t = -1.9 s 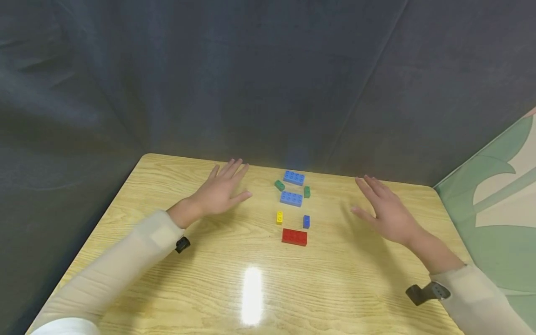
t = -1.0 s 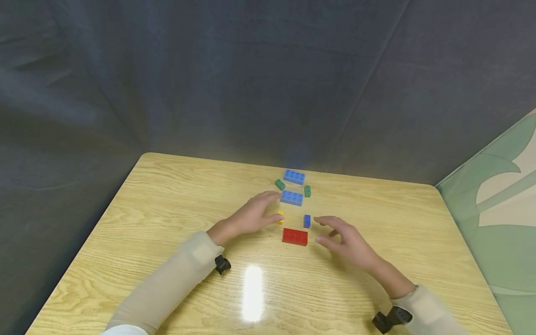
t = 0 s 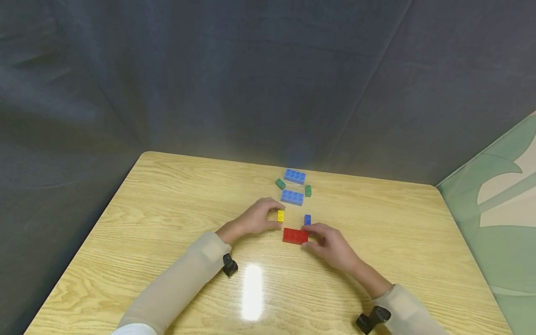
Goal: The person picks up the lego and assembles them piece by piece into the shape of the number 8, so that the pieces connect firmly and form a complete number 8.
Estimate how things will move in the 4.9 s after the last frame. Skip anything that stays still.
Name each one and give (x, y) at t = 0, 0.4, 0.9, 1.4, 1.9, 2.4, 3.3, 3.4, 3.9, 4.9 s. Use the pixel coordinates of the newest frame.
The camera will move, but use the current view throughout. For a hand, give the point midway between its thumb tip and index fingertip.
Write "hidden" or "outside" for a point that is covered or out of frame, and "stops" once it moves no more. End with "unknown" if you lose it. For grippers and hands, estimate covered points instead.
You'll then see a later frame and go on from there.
small yellow lego brick: (281, 216) (280, 216) (279, 215) (280, 217) (286, 225) (286, 230) stops
left hand: (289, 217) (290, 218) (288, 216) (289, 219) (294, 227) (295, 234) stops

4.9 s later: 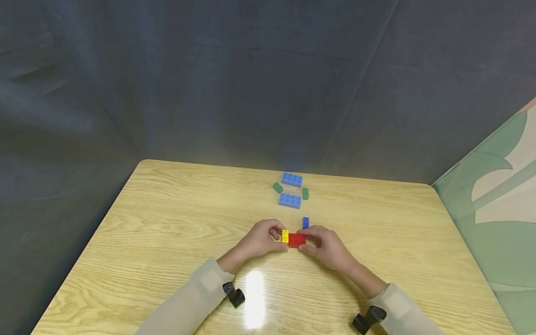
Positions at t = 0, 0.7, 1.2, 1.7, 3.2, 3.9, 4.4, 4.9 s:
small dark blue lego brick: (306, 222) (306, 222) (306, 222) (306, 223) (309, 220) (308, 223) (307, 228) (306, 234)
right hand: (304, 241) (312, 223) (311, 222) (310, 224) (313, 221) (312, 225) (312, 229) (310, 235)

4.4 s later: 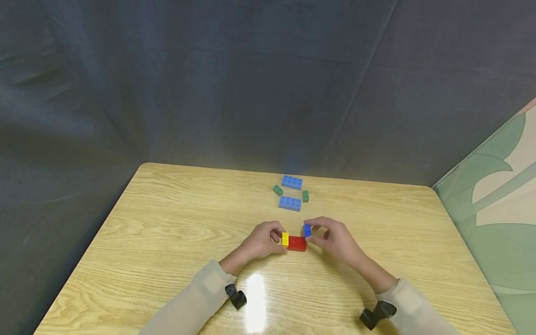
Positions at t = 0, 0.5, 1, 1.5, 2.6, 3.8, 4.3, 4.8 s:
right hand: (312, 231) (310, 238) (309, 240) (308, 241) stops

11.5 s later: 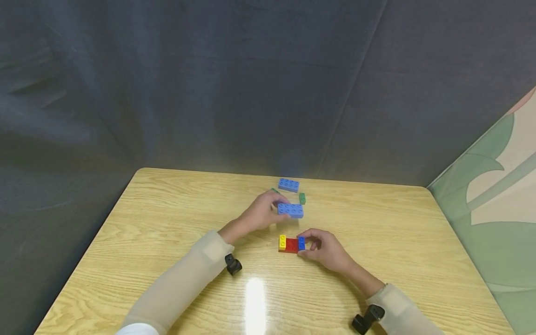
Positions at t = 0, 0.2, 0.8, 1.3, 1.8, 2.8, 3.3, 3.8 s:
long light blue lego brick: (290, 210) (292, 215) (296, 229) (293, 238) stops
left hand: (296, 211) (298, 216) (301, 230) (298, 239) stops

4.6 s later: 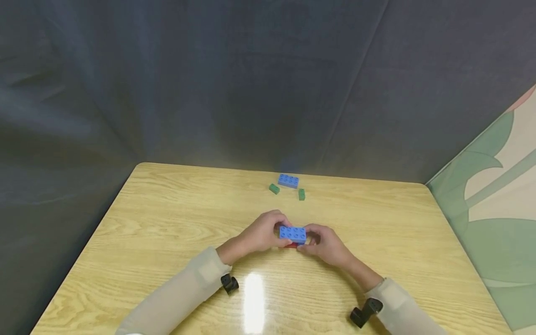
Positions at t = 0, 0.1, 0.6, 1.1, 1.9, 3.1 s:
right hand: (304, 242) (304, 242) (304, 242) (305, 242) (308, 240) (317, 188)

